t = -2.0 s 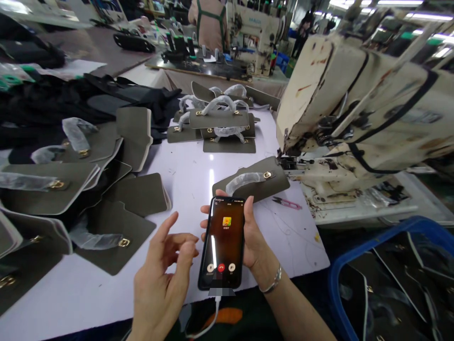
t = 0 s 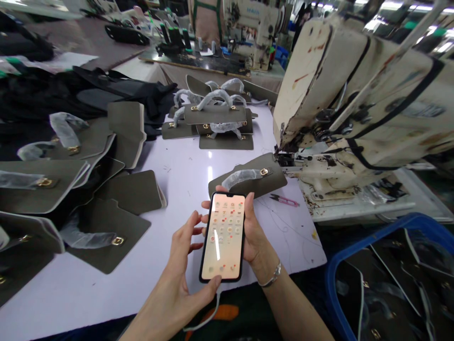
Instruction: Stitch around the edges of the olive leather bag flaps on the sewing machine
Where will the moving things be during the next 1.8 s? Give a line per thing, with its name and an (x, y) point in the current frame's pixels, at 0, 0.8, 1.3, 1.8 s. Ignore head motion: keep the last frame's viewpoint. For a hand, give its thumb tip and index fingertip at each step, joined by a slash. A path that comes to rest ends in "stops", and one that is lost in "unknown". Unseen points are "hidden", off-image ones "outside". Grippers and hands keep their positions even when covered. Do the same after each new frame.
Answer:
left hand: (217, 270)/(195, 217) (214, 242)/(169, 199) (222, 236)/(186, 193) (223, 227)/(186, 190)

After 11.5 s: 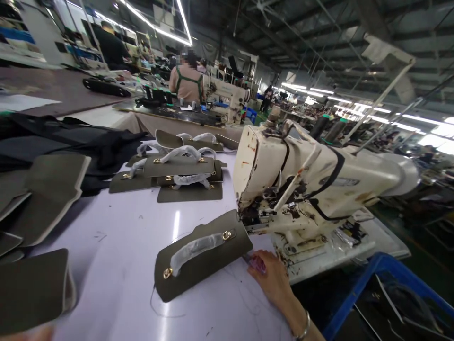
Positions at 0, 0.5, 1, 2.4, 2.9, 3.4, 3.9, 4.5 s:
pink thread snips: (255, 264) (245, 245) (233, 223) (232, 220) (232, 219) (229, 219) (230, 228) (229, 220)

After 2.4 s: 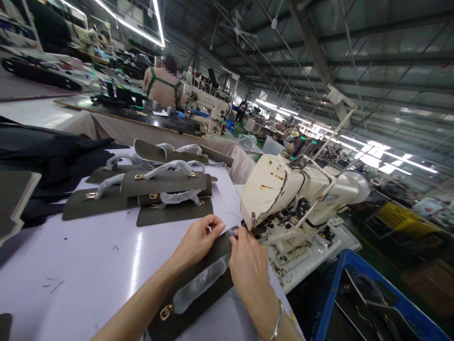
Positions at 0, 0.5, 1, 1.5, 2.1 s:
left hand: (224, 224)/(223, 232) (224, 223)/(220, 231) (220, 220)/(217, 226) (218, 240)/(216, 249) (218, 220)/(221, 228)
right hand: (237, 239)/(235, 239) (238, 241)/(235, 240) (234, 242)/(230, 242) (232, 248)/(231, 245) (232, 242)/(232, 240)

